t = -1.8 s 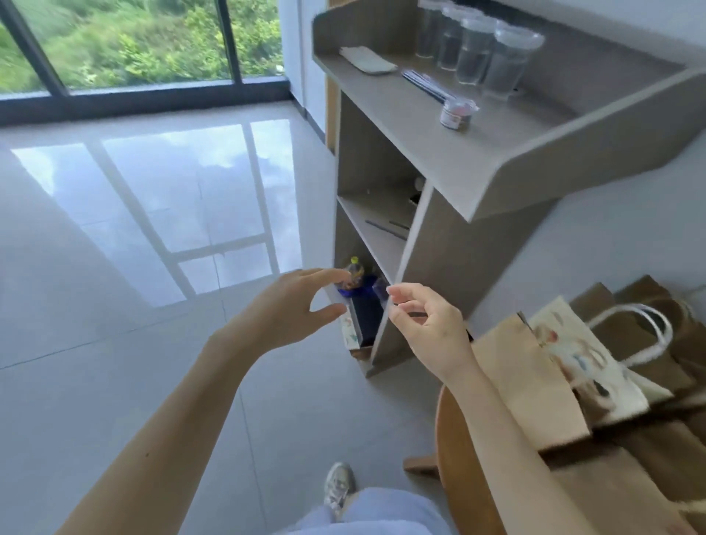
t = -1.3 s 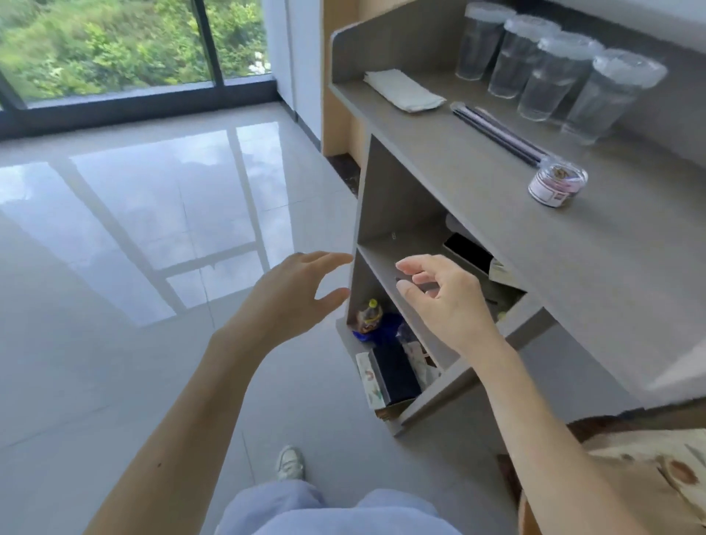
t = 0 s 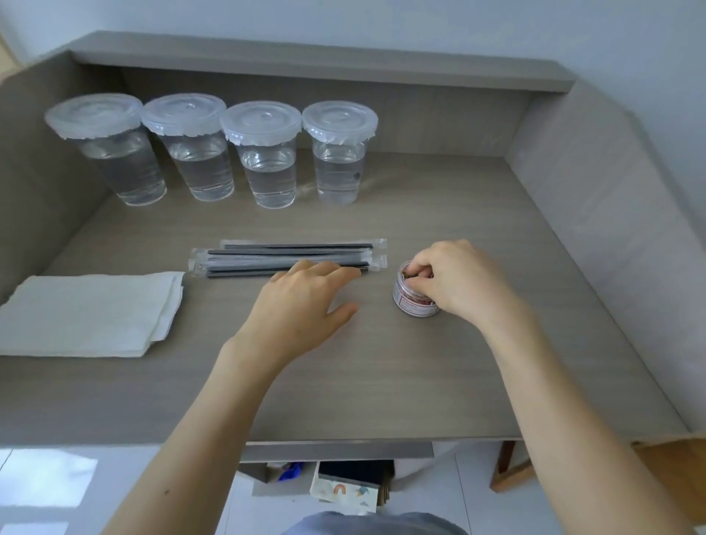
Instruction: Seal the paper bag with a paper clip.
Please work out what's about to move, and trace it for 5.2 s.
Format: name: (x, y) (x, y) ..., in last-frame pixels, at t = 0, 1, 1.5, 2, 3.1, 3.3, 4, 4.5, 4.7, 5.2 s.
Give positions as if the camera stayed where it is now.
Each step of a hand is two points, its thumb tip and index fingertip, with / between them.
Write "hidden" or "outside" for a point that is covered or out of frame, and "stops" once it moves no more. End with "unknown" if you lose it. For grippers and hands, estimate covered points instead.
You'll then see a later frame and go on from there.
blue paper clip: hidden (486, 324) outside outside outside outside outside outside outside outside
left hand: (360, 293)/(364, 253) (414, 353)/(416, 324) outside outside outside outside outside outside outside outside
right hand: (410, 278)/(406, 280) (487, 320)/(482, 322) outside outside outside outside outside outside outside outside

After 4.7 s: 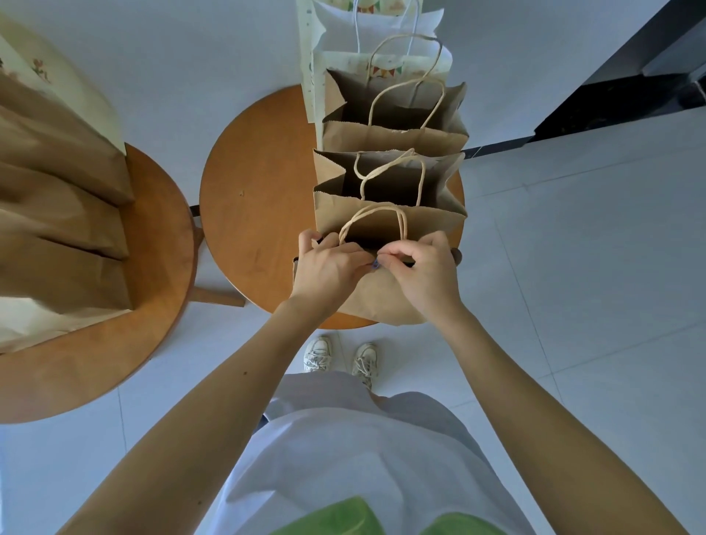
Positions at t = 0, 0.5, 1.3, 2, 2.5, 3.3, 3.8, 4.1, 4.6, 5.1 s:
blue paper clip: (375, 264) (377, 265) (378, 274) (378, 272) (380, 272) (234, 300) (170, 235) (181, 146) (202, 20) outside
brown paper bag: (373, 287) (374, 286) (375, 292) (376, 292) (377, 293) (241, 331) (181, 272) (194, 191) (212, 65) (226, 50)
left hand: (368, 253)/(363, 262) (368, 252)/(364, 262) (366, 257)/(367, 265) (340, 288)/(337, 235) (326, 267)/(330, 252) (162, 317)/(167, 321) (86, 243)/(97, 241) (100, 152)/(111, 155) (135, 11)/(143, 11) outside/(169, 7)
right hand: (379, 250)/(381, 244) (384, 248)/(382, 247) (382, 268)/(384, 264) (424, 305)/(451, 250) (432, 285)/(424, 264) (284, 288)/(291, 280) (226, 226)/(231, 216) (229, 135)/(237, 126) (252, 17)/(258, 25) outside

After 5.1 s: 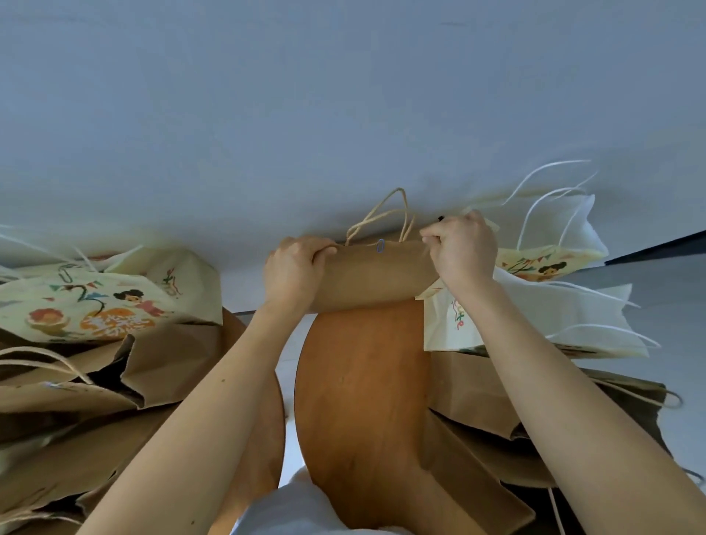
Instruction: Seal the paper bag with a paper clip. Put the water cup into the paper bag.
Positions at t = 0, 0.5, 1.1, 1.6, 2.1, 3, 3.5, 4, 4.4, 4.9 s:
left hand: (326, 245)/(330, 245) (330, 269)/(318, 233) outside/(238, 498) outside unknown
right hand: (436, 232)/(423, 232) (417, 269)/(415, 235) (382, 512)/(366, 462) outside unknown

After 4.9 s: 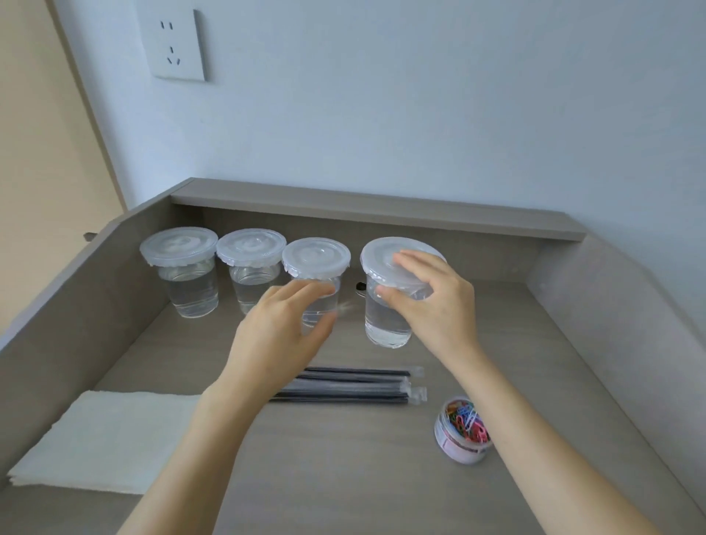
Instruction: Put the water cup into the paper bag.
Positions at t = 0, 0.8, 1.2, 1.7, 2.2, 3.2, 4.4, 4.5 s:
clear lidded water cup: (395, 290) outside hidden outside outside outside outside outside
left hand: (333, 311)/(334, 288) outside unknown
right hand: (378, 285)/(391, 254) outside unknown

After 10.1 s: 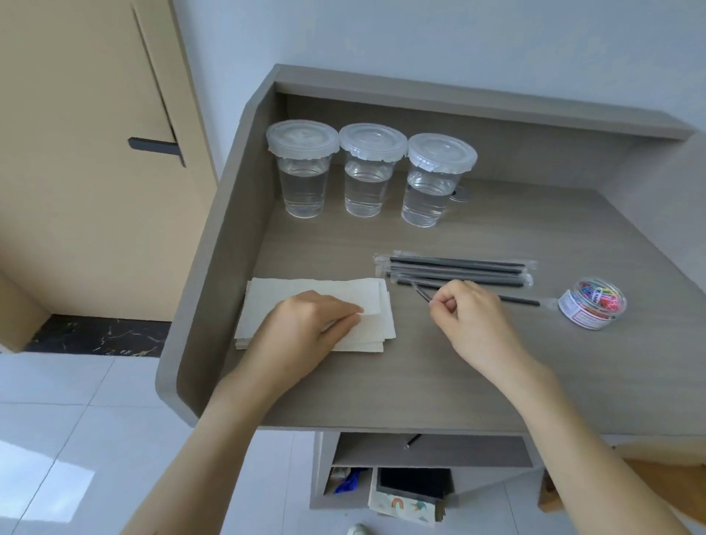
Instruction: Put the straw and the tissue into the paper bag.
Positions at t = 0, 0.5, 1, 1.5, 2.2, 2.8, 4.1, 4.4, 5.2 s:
wrapped black straw: (428, 297) (540, 437) outside outside outside outside outside outside hidden
white tissue: (318, 309) (510, 352) outside outside outside outside outside outside hidden
left hand: (358, 314)/(362, 314) (508, 350)/(530, 362) outside outside outside outside outside outside outside
right hand: (435, 296)/(433, 302) (550, 349)/(550, 360) outside outside outside outside outside outside outside

